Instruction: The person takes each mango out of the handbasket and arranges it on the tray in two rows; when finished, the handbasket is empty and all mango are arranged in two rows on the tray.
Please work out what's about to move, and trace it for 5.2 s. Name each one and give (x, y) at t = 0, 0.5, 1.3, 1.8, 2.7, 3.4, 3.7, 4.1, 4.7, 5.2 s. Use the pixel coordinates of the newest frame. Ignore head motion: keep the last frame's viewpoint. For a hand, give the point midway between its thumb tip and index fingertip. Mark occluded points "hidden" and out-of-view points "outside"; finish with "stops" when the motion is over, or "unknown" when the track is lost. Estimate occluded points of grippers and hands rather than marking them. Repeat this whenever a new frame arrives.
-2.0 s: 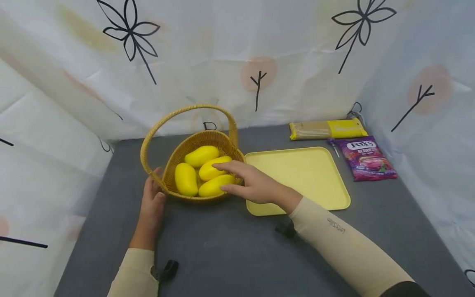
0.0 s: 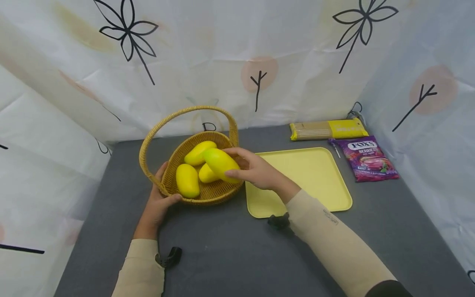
yellow mango: (222, 165) (243, 162) (268, 170) (274, 168) (270, 166) stops
right hand: (222, 162) (244, 160) (269, 164) (279, 160) (270, 160) (271, 158) (273, 156) (280, 146) (275, 132) (242, 150)

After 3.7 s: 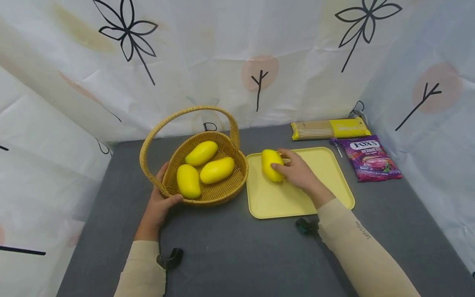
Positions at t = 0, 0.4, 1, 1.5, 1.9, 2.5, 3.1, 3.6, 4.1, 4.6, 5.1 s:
yellow mango: (217, 170) (217, 170) (217, 170) (217, 170) (217, 170) (214, 173) (210, 179) (209, 170) (230, 159) (262, 157) (293, 153)
right hand: (274, 156) (282, 146) (277, 132) (243, 151) (214, 163) (205, 172) (207, 178) (207, 171) (228, 159) (263, 155) (296, 149)

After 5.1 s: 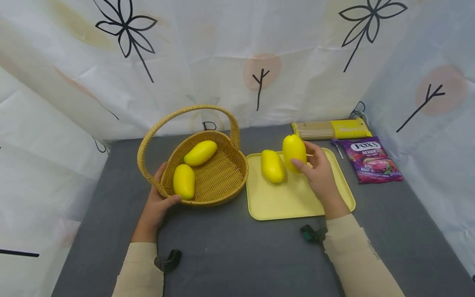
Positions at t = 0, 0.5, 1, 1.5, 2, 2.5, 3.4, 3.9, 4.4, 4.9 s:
yellow mango: (295, 153) (302, 162) (299, 164) stops
right hand: (297, 150) (302, 154) (303, 155) (301, 155) (302, 154) (305, 153) (304, 153) (315, 144) (316, 135) (277, 150)

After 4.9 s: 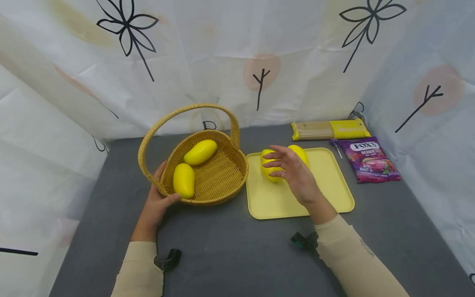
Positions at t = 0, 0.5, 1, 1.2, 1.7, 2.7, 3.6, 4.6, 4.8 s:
yellow mango: (184, 181) (184, 181) (184, 181) (184, 181) (184, 180) (186, 170) (222, 177) (262, 197) (267, 196)
right hand: (277, 150) (233, 166) (197, 167) (188, 168) (178, 178) (184, 170) (221, 176) (262, 194) (268, 193)

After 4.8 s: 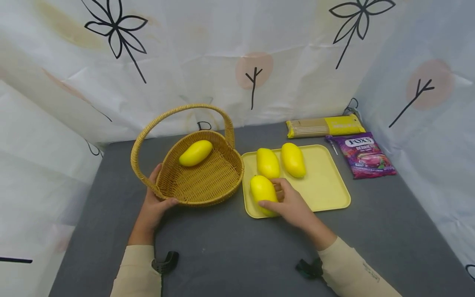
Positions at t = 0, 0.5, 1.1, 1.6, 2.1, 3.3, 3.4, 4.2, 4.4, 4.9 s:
right hand: (264, 192) (265, 191) (267, 191) (267, 191) (268, 191) (280, 175) (280, 174) (268, 154) (252, 154) (210, 159)

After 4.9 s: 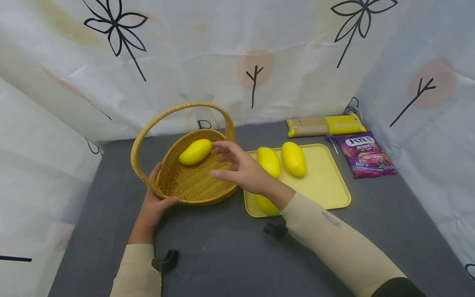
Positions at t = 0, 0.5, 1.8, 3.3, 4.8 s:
yellow mango: (196, 152) (196, 152) (193, 166) (205, 164) (291, 181)
right hand: (210, 158) (192, 154) (191, 164) (203, 166) (294, 181)

